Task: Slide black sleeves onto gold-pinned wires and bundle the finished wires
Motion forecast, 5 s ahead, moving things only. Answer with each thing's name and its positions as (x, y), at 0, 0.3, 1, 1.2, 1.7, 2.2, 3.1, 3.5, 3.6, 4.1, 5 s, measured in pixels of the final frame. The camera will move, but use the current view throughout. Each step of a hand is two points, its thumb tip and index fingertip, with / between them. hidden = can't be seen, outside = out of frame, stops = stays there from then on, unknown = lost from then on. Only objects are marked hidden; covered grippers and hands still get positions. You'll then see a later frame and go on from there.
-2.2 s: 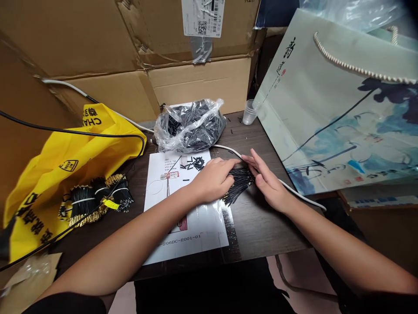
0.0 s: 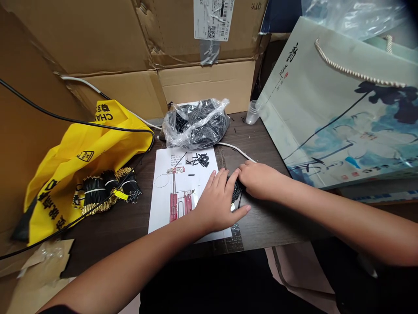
bundle of black gold-pinned wires: (237, 189) (238, 189) (236, 194) (229, 195) (230, 195) (230, 196) (231, 192) (235, 178) (232, 175) (213, 185) (205, 176)
left hand: (248, 207)/(237, 172) (242, 202)/(240, 174) (240, 203)/(238, 172) (233, 202)/(230, 170) (191, 177)/(204, 162) (182, 173)/(200, 164) (173, 169)/(195, 161) (176, 159)/(191, 158) (184, 161)/(196, 160) (229, 200)/(237, 184) (223, 169)/(229, 172)
right hand: (246, 181)/(239, 177) (248, 190)/(241, 183) (244, 199)/(239, 190) (246, 196)/(242, 197) (248, 197)/(244, 200) (247, 199)/(242, 197) (245, 196)/(240, 193) (236, 189)/(237, 190) (230, 188)/(233, 190) (212, 207)/(210, 205) (224, 160)/(205, 185)

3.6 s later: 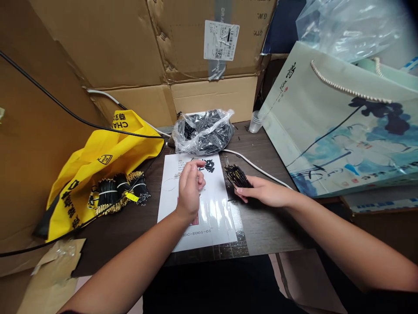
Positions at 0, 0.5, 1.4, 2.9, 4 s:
bundle of black gold-pinned wires: (238, 179) (221, 187) (213, 179) (226, 166) (205, 182)
left hand: (194, 165)/(205, 164) (237, 201)/(243, 187) (231, 173)/(235, 176) (241, 167)/(249, 164) (223, 186)/(210, 205)
right hand: (236, 191)/(239, 193) (221, 207)/(218, 206) (230, 165)/(214, 188) (233, 163)/(229, 157) (224, 181)/(211, 165)

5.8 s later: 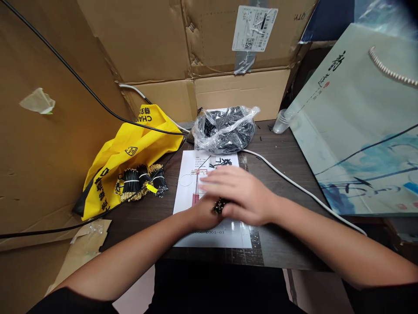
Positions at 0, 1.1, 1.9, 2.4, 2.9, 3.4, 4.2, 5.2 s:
bundle of black gold-pinned wires: (220, 206) (172, 187) (189, 189) (193, 190) (199, 188) (207, 185) (212, 194) (201, 187)
white rubber band: hidden (208, 179) (210, 196) (213, 198) (221, 194) (217, 196) (239, 182) (253, 181)
small black sleeve: hidden (253, 186) (257, 185) (226, 185) (224, 175) stops
left hand: (233, 203)/(223, 202) (187, 175)/(181, 196) (203, 181)/(195, 201) (206, 183)/(195, 203) (212, 177)/(210, 192) (231, 182)/(237, 181) (233, 185)/(234, 203) (213, 172)/(213, 197)
right hand: (220, 211)/(201, 188) (211, 182)/(212, 186) (258, 184)/(259, 182) (232, 183)/(232, 186) (228, 190)/(226, 198) (223, 194)/(220, 194) (244, 185)/(241, 192) (258, 180)/(257, 185)

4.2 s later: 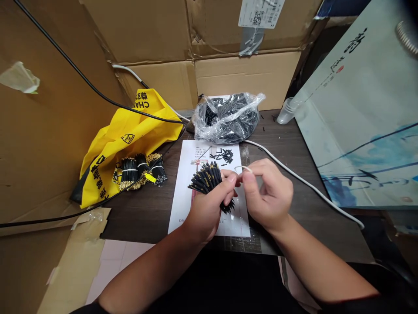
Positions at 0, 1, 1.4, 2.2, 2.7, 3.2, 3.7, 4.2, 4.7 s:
bundle of black gold-pinned wires: (212, 184) (201, 177) (203, 174) (207, 173) (217, 176) (230, 169) (242, 165) (245, 164) (250, 160)
white rubber band: (241, 172) (255, 171) (259, 166) (229, 187) (239, 197) (242, 196) (240, 180) (240, 179) (232, 182)
left hand: (234, 175)/(235, 193) (213, 161)/(213, 187) (213, 159)/(215, 184) (214, 155)/(231, 161) (241, 167)/(255, 176) (257, 175)/(264, 166) (240, 192)/(235, 183) (231, 187)/(234, 183) (218, 191)/(208, 202)
right hand: (246, 175)/(243, 182) (261, 170)/(259, 175) (269, 177)/(266, 165) (215, 199)/(215, 170) (228, 207)/(221, 190) (227, 197)/(229, 198) (229, 169)/(231, 185) (233, 167)/(221, 179) (240, 165)/(248, 180)

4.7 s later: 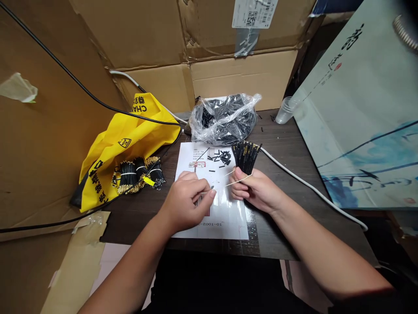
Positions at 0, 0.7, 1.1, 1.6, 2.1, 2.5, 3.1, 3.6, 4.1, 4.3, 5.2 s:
bundle of black gold-pinned wires: (246, 162) (236, 167) (224, 188) (220, 229) (228, 225) (221, 224) (218, 219) (219, 218) (215, 202) (217, 200) (219, 200)
white rubber band: (227, 185) (202, 187) (194, 188) (196, 196) (175, 192) (209, 206) (213, 214) (219, 214) (213, 203) stops
left hand: (213, 195)/(204, 205) (205, 180)/(203, 159) (197, 171)/(212, 174) (207, 179)/(219, 191) (182, 172)/(195, 196) (220, 198)/(212, 217) (228, 219)/(218, 216) (233, 224)/(224, 217) (230, 204)/(228, 193) (233, 207)/(223, 179) (235, 210)/(201, 172)
right hand: (235, 168)/(244, 183) (228, 175)/(239, 187) (218, 206)/(220, 208) (219, 202)/(226, 208) (230, 200)/(238, 207) (223, 201)/(230, 201) (216, 199)/(211, 192) (219, 200)/(222, 197) (226, 192)/(225, 182) (218, 205)/(220, 197) (216, 201)/(215, 205)

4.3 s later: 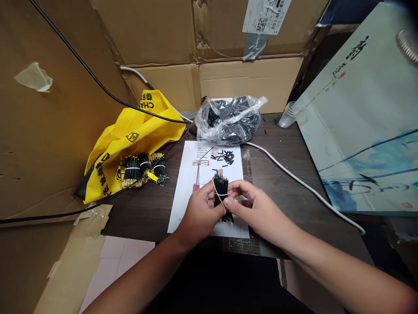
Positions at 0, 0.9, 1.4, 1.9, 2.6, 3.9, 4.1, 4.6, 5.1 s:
bundle of black gold-pinned wires: (222, 196) (224, 197) (226, 197) (233, 203) (227, 201) (216, 194) (224, 192) (229, 187) (231, 180)
white rubber band: (221, 198) (220, 200) (223, 204) (218, 207) (224, 202) (219, 196) (226, 194) (225, 186) (224, 178)
left hand: (238, 204)/(228, 177) (239, 207)/(206, 169) (244, 209)/(208, 170) (245, 217)/(234, 177) (232, 212)/(233, 181) (225, 203)/(214, 202) (225, 199)/(211, 187) (221, 197)/(213, 189) (229, 183)/(216, 175)
right hand: (223, 201)/(225, 194) (221, 197)/(219, 201) (222, 199)/(220, 203) (236, 209)/(228, 216) (222, 208)/(220, 209) (215, 198)/(210, 206) (219, 193)/(215, 202) (221, 199)/(223, 201) (229, 182)/(228, 184)

